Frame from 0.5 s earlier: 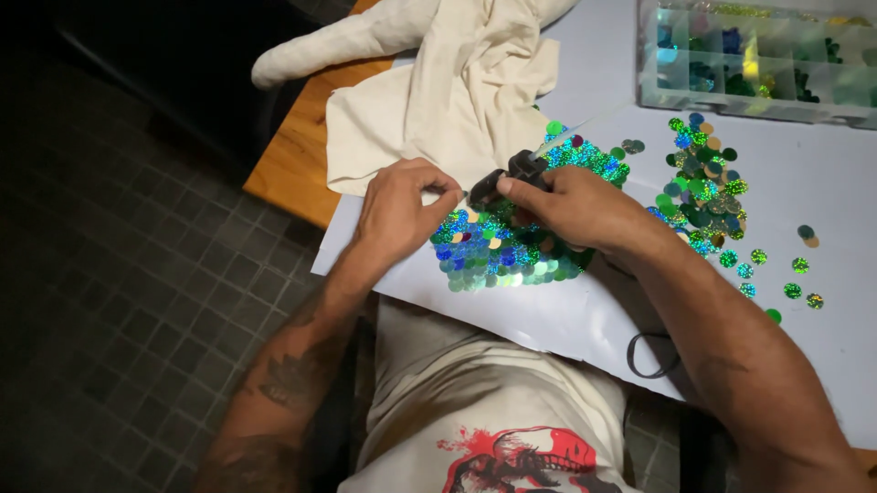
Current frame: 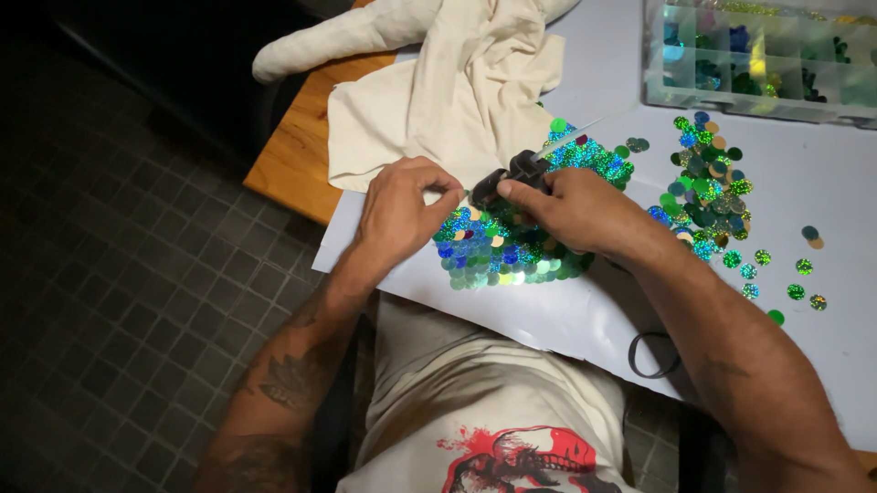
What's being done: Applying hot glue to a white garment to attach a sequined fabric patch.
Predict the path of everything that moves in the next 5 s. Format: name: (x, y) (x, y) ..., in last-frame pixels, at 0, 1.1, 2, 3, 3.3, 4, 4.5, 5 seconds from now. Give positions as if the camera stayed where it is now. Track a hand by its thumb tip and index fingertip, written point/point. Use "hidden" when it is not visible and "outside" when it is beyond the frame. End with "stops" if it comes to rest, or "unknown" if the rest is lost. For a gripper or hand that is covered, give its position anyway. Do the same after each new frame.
black hot glue gun: (515, 177) (552, 153) (806, 35) outside outside outside (723, 81) (512, 173)
left hand: (457, 192)/(456, 191) (461, 214)/(467, 211) (453, 208)/(484, 189) (682, 106)/(660, 128) (679, 100)/(661, 128) (670, 132)/(676, 148) (575, 192)/(580, 192) (436, 195)/(441, 186)
right hand: (503, 185)/(527, 224) (533, 166)/(552, 213) (829, 30)/(706, 73) outside outside outside/(862, 29) (706, 89)/(647, 110) (497, 178)/(522, 220)

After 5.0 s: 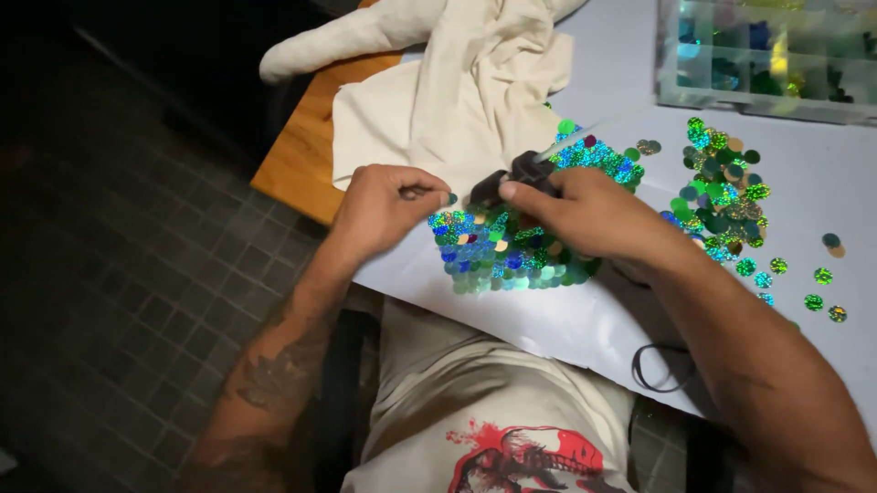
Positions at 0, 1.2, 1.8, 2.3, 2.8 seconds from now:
black hot glue gun: (518, 178) (510, 167) (561, 155) (569, 155) (590, 139)
left hand: (441, 199)/(447, 190) (442, 197)/(444, 196) (456, 203)/(456, 199) stops
right hand: (503, 184)/(528, 226) (491, 176)/(522, 225) (547, 164)/(582, 220) (549, 165)/(591, 226) (575, 149)/(578, 200)

